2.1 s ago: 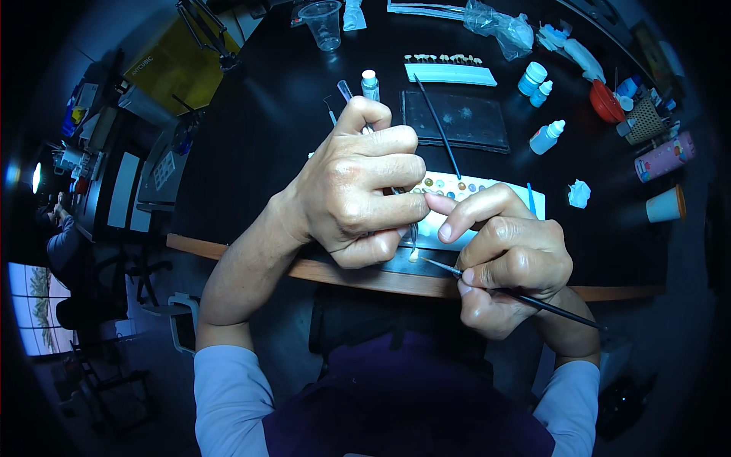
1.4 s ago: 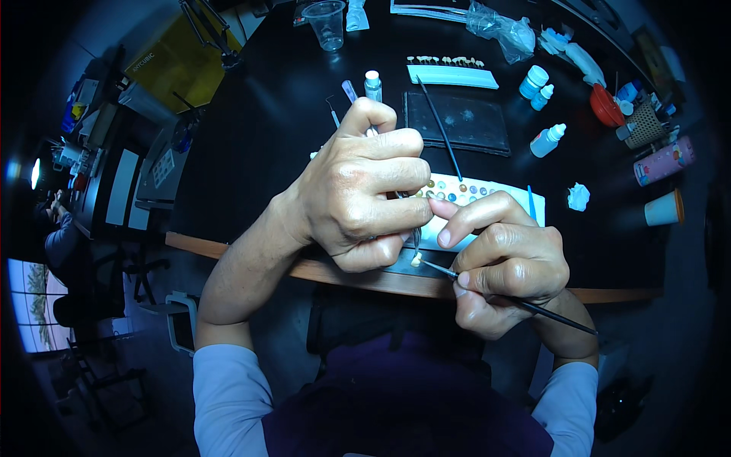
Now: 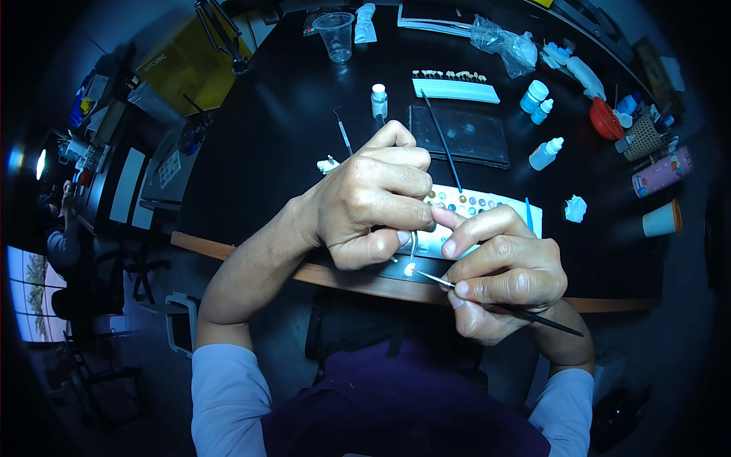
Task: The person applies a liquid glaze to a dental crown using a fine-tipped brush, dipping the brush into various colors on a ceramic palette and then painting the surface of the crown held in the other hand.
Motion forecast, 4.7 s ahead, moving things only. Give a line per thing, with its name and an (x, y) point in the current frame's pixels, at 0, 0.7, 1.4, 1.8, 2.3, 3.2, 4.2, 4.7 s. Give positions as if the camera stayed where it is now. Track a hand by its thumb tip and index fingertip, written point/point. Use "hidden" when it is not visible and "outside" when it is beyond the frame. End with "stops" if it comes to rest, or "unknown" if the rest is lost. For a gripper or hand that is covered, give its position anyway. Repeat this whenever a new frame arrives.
fine-tipped black brush: (503, 306) (500, 307) (503, 308) (504, 310) (511, 294) (510, 298) stops
dental crown: (409, 270) (411, 267) (414, 263) (415, 262) stops
left hand: (390, 244)/(409, 224) (390, 242)/(406, 222) (394, 238)/(408, 220) (395, 238)/(408, 219) (393, 229)/(403, 213) stops
right hand: (457, 290)/(458, 290) (453, 290)/(456, 290) (459, 292)/(460, 293) (460, 288)/(462, 293) (467, 277)/(478, 280) (460, 277)/(471, 282) (459, 276)/(465, 280) (458, 278)/(462, 283)

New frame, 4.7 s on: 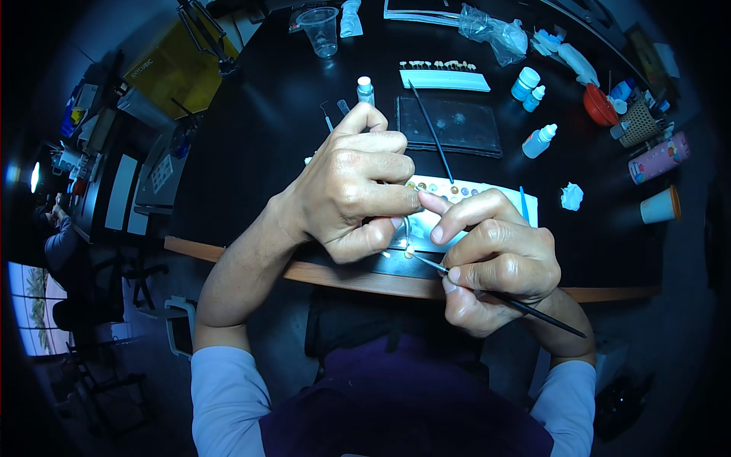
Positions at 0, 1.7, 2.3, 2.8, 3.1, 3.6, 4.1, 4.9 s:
curved metal tweezers: (405, 224) (387, 202) (388, 201) (410, 228) stops
left hand: (384, 225)/(392, 206) (394, 229)/(386, 213) (394, 229)/(386, 213) (391, 230)/(412, 213) (389, 230)/(413, 211) (391, 231)/(414, 213) (386, 230)/(409, 210) (392, 226)/(409, 209)

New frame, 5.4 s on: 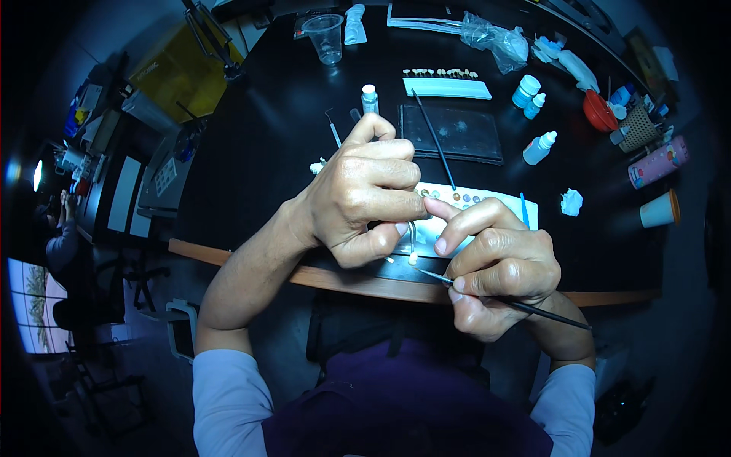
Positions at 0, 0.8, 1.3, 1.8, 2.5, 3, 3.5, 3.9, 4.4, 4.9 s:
fine-tipped black brush: (506, 302) (544, 221) (544, 197) (536, 202) (532, 211) (492, 228) (524, 204) (531, 200) stops
curved metal tweezers: (411, 228) (387, 158) (355, 125) (302, 130) (360, 215) (367, 189) (400, 138) stops
dental crown: (412, 259) (403, 176) (377, 141) (324, 133) (377, 237) (382, 217) (418, 146) (424, 140) stops
tooth shade guide tab: (391, 260) (391, 260) (391, 260) (391, 260) (377, 251) (408, 208) (443, 162) (450, 151) stops
left hand: (395, 233)/(417, 214) (370, 162)/(387, 145) (343, 135)/(359, 124) (307, 148)/(315, 144) (354, 242)/(360, 229) (391, 219)/(385, 198) (386, 147)/(404, 119) (390, 141)/(407, 113) stops
right hand: (459, 280)/(461, 286) (501, 196)/(505, 193) (497, 165)/(505, 160) (491, 174)/(497, 167) (482, 167)/(465, 164) (422, 211)/(426, 208) (459, 175)/(464, 173) (468, 166)/(473, 162) stops

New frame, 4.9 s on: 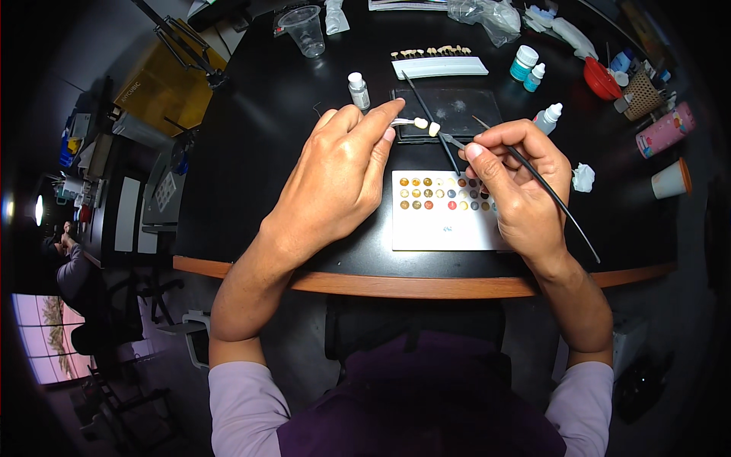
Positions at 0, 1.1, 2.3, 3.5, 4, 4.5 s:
fine-tipped black brush: (543, 183) (448, 280) (541, 245) (533, 253) (528, 272) (528, 272)
curved metal tweezers: (397, 121) (399, 124) (394, 180) (394, 185) (393, 193) (394, 192)
dental crown: (420, 123) (423, 130) (430, 237) (422, 254) stops
tooth shade guide tab: (448, 137) (379, 259) (392, 256) stops
left hand: (385, 130)/(397, 101) (385, 130)/(397, 116) (398, 232)/(425, 192) (401, 235)/(413, 212) (394, 243)/(416, 208) (396, 243)/(419, 208)
right hand: (468, 149)/(473, 143) (403, 265)/(399, 255) (485, 243)/(491, 246) (477, 252)/(486, 255) (474, 259)/(478, 268) (474, 260)/(476, 268)

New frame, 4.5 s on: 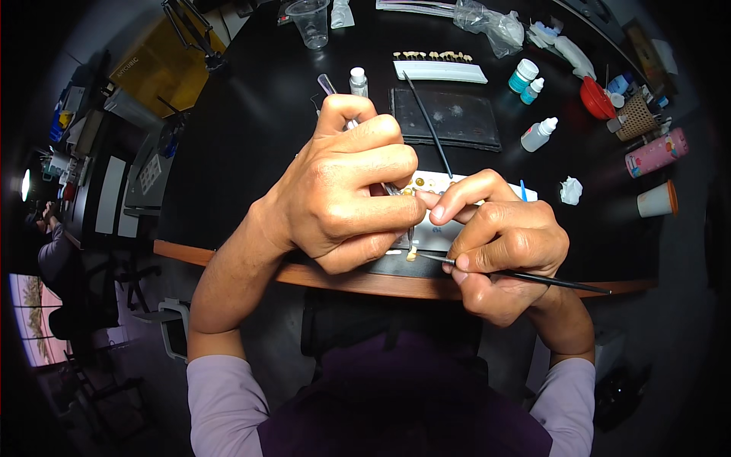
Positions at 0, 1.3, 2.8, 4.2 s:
curved metal tweezers: (389, 187) (414, 222) (384, 200) (385, 199)
left hand: (388, 239)/(413, 205) (398, 230)/(413, 212) (387, 240)/(401, 213) (391, 241)/(403, 210)
right hand: (464, 260)/(467, 268) (468, 260)/(479, 259) (459, 261)/(465, 275) (459, 267)/(461, 276)

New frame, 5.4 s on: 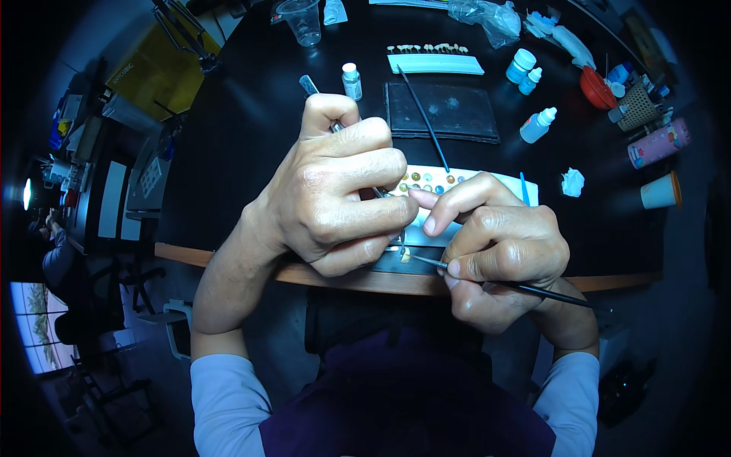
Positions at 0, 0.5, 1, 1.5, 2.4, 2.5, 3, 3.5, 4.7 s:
curved metal tweezers: (378, 192) (403, 220) (403, 216) stops
dental crown: (405, 256) (404, 248) (403, 245) (404, 244) stops
left hand: (378, 237)/(397, 206) (396, 226)/(409, 207) (393, 225)/(414, 200) (388, 227)/(413, 199) (396, 215)/(408, 201) (395, 215)/(406, 202) (392, 216)/(405, 202) (395, 216)/(407, 203) (395, 218)/(411, 204)

